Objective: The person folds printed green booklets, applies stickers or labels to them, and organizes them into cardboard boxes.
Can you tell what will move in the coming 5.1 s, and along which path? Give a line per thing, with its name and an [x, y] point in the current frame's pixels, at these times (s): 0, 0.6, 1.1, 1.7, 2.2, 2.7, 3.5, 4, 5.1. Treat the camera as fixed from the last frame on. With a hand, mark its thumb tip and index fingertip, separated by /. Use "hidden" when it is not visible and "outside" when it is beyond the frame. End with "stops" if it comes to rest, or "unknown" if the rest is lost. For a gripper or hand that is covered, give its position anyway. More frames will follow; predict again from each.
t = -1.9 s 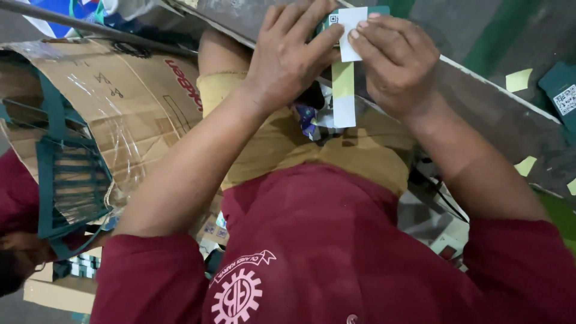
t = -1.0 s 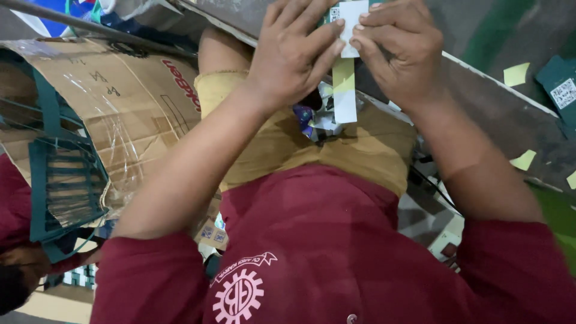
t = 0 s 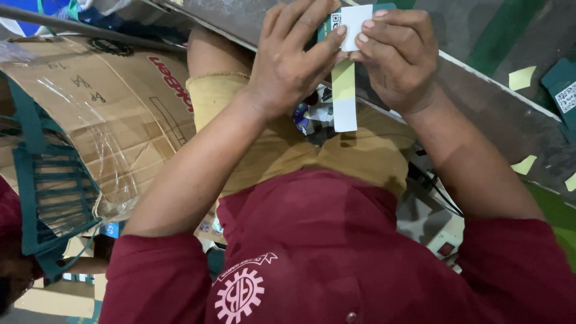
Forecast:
stack of green booklets with QR code: [356, 25] [353, 21] [349, 25] [338, 23] [329, 17] [323, 22] [319, 23] [314, 20] [313, 19]
white and yellow label strip: [346, 70] [343, 68] [336, 72] [339, 57] [334, 36] [329, 39] [323, 41] [320, 36] [318, 27]
left hand: [332, 56]/[340, 31] [332, 54]/[340, 24] [321, 57]/[327, 30] [318, 58]/[320, 29] [314, 51]/[313, 27] [309, 53]/[307, 29] [304, 55]/[303, 31] [306, 50]/[301, 28] [298, 55]/[303, 26]
right hand: [349, 49]/[358, 42] [354, 48]/[357, 39] [352, 127]/[356, 91] [340, 77]/[347, 75] [343, 40]/[345, 49] [341, 41]/[336, 51] [332, 43]/[330, 50] [330, 36]/[325, 44] [314, 36]/[322, 38]

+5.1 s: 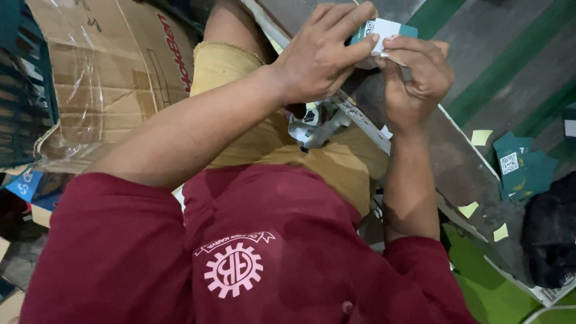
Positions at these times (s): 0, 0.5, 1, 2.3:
stack of green booklets with QR code: [384, 37] [386, 38] [386, 37] [406, 28]
white and yellow label strip: [385, 46] [385, 43] [388, 36] [403, 27]
left hand: [352, 62]/[372, 39] [358, 60]/[371, 39] [357, 59]/[373, 38] [373, 52]/[397, 10]
right hand: [379, 52]/[386, 56] [376, 55]/[387, 52] [374, 55]/[422, 3] [393, 47]/outside

